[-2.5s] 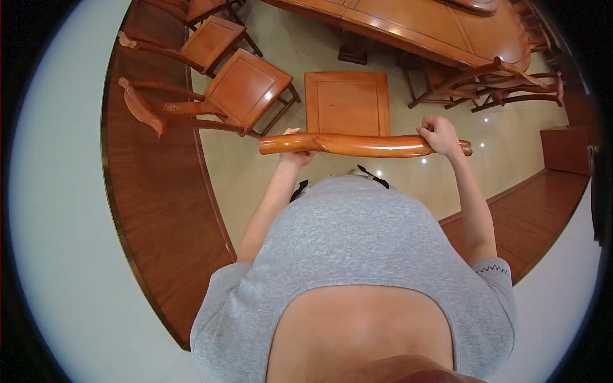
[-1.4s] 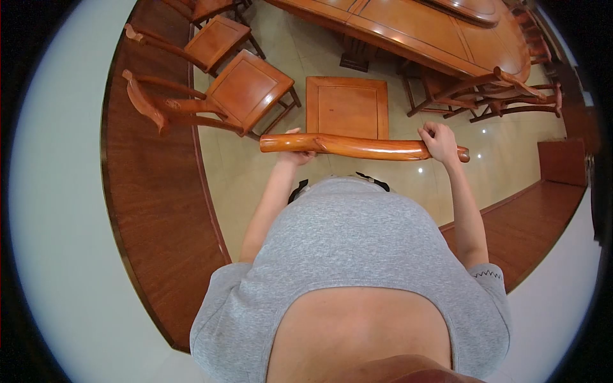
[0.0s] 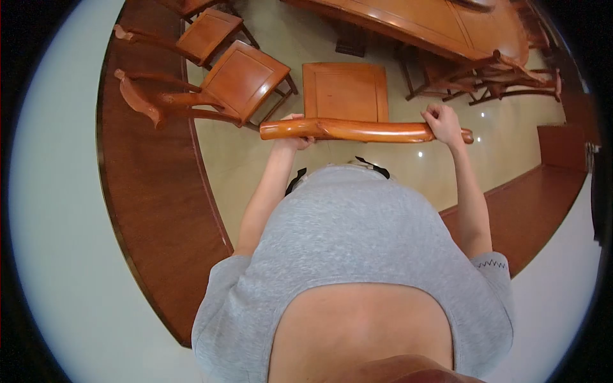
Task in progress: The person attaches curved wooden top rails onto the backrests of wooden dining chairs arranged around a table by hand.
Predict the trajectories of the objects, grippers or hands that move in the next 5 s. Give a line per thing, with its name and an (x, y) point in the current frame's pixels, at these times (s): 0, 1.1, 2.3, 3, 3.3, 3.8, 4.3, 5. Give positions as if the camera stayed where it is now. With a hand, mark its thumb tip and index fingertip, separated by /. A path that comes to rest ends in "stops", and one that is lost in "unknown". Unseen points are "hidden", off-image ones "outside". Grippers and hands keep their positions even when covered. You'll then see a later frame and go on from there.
wooden dining chair: (345, 107) (344, 119) (349, 120) (343, 122) (347, 121) (347, 118) (343, 111) (336, 105)
left hand: (301, 114)/(305, 117) (298, 118)/(307, 120) (298, 117)/(299, 120) (289, 114)/(297, 121) (294, 110)/(303, 117) (293, 112)/(299, 116) (289, 111)/(297, 115) (422, 145)/(416, 146)
right hand: (424, 113)/(430, 118) (419, 118)/(428, 117) (410, 140)/(423, 143) (405, 131)/(414, 131) (413, 121)/(423, 120) (409, 124)/(415, 118) (419, 98)/(425, 98) (478, 177)/(480, 172)

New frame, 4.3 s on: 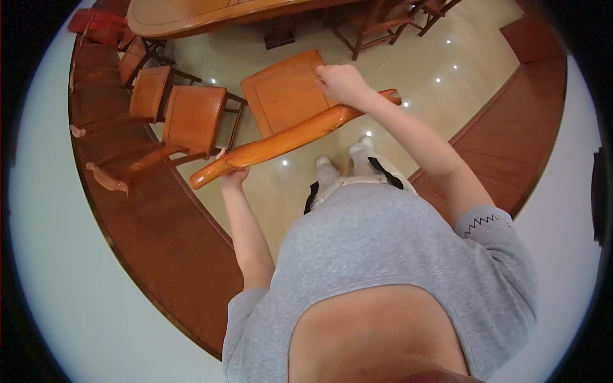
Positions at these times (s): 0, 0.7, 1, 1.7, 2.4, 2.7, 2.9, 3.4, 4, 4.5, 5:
wooden dining chair: (378, 21) (378, 21) (378, 21) (378, 21) (373, 34) (382, 33) (388, 38) (389, 47) (399, 61) (401, 69) (400, 72)
left hand: (220, 151)/(229, 150) (365, 116)/(360, 118) (346, 93)/(331, 98) (408, 5)/(408, 5) outside outside (403, 4)/outside (405, 61)/(411, 62) (417, 78)/(420, 81) (421, 85)/(424, 89) (416, 86)/(419, 91)
right hand: (318, 84)/(326, 79) (435, 124)/(437, 118) (432, 107)/(431, 100) (461, 22)/(460, 22) outside outside (453, 2)/(452, 5) (467, 62)/(467, 60) (480, 77)/(479, 74) stops

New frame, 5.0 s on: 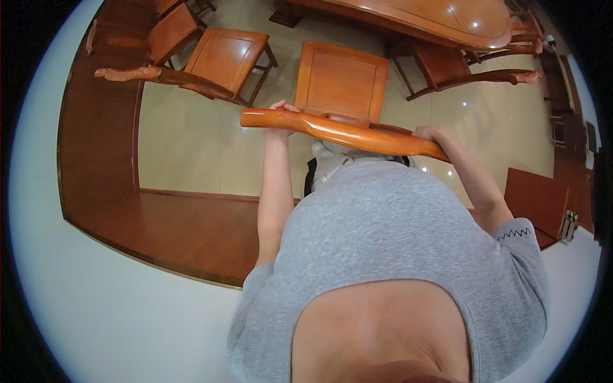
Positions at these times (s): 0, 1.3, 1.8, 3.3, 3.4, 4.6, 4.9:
wooden dining chair: (450, 71) (450, 71) (450, 71) (467, 76) (466, 75) (485, 117) (488, 123)
left hand: (281, 100)/(283, 107) (272, 86)/(283, 86) (413, 136)/(411, 139) (484, 76)/(485, 80) (484, 76)/(487, 80) (505, 149)/(503, 150) (504, 153)/(504, 154)
right hand: (407, 142)/(412, 139) (433, 103)/(434, 99) (482, 170)/(482, 165) (532, 74)/(531, 78) (531, 77)/(531, 80) (540, 149)/(540, 152) (542, 150)/(542, 151)

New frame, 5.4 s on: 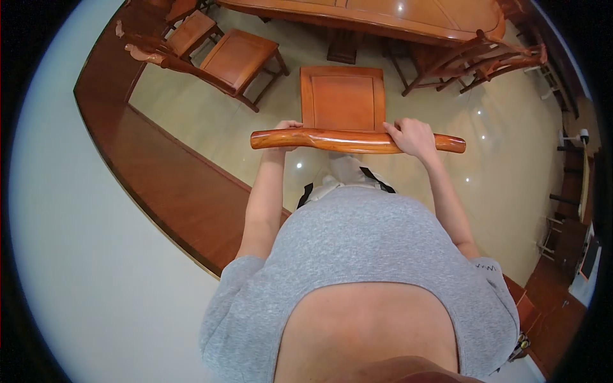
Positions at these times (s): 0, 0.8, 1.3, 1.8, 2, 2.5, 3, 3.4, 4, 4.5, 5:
wooden dining chair: (345, 115) (342, 113) (342, 113) (343, 109) (343, 108) (346, 109) (357, 108) stops
wooden dining chair: (441, 60) (441, 60) (441, 60) (441, 60) (441, 60) (441, 60) (441, 60) (441, 60) (441, 60) (479, 57) (474, 59)
left hand: (298, 122)/(305, 125) (297, 117)/(303, 119) (295, 118)/(301, 121) (291, 112)/(296, 114) (283, 110)/(292, 112) (325, 151)/(332, 155) (391, 113)/(402, 120) (407, 122)/(415, 128) (415, 123)/(415, 125) (474, 40)/(478, 45) (469, 40)/(472, 41)
right hand: (387, 125)/(401, 136) (387, 115)/(399, 120) (391, 117)/(402, 121) (397, 106)/(404, 109) (396, 105)/(403, 109) (396, 106)/(404, 109) (465, 136)/(469, 131) (456, 160)/(455, 151) (505, 78)/(504, 76) (513, 41)/(513, 42) (510, 43)/(511, 47)

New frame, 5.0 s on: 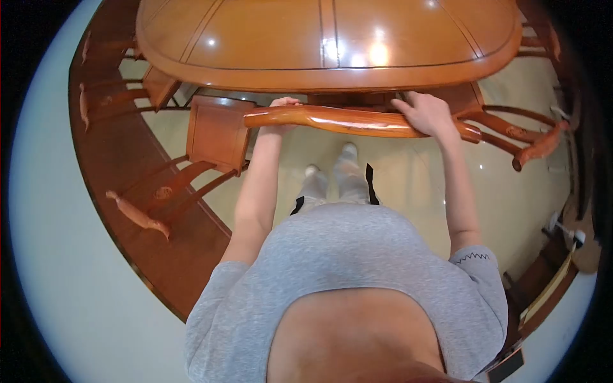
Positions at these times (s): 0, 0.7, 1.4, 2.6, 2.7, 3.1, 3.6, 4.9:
wooden dining chair: (350, 110) (359, 120) (353, 130) (347, 140) (348, 141) (351, 143) (352, 138) (354, 139)
left hand: (293, 99)/(295, 101) (303, 156)/(306, 160) (304, 211)/(311, 214) (298, 201)/(307, 202) (300, 203)/(308, 203) (300, 209)/(314, 208) (296, 207)/(315, 205) (416, 232)/(419, 235)
right hand: (397, 101)/(412, 106) (402, 181)/(414, 187) (389, 244)/(402, 244) (395, 227)/(407, 223) (395, 231)/(407, 227) (398, 243)/(411, 238) (401, 248)/(410, 239) (441, 264)/(442, 252)

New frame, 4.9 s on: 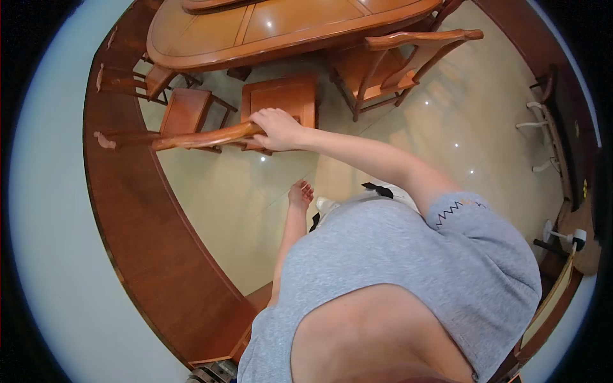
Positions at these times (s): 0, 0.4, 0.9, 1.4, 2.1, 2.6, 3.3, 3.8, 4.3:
wooden dining chair: (383, 72) (409, 61) (418, 59) (427, 88) (443, 121) (469, 127) (469, 107) (458, 80) (438, 69)
left hand: (299, 177)/(305, 182) (377, 76)/(352, 71) (397, 48)/(383, 40) (418, 115)/(413, 114) (426, 181)/(426, 184) (434, 186)/(433, 188) (423, 157)/(424, 163) (407, 102)/(410, 110) (395, 81)/(399, 89)
right hand: (253, 129)/(260, 124) (421, 31)/(427, 30) (424, 36)/(430, 39) (457, 100)/(458, 99) (471, 154)/(476, 151) (490, 154)/(493, 157) (487, 131)/(488, 134) (473, 93)/(475, 97) (462, 74)/(464, 79)

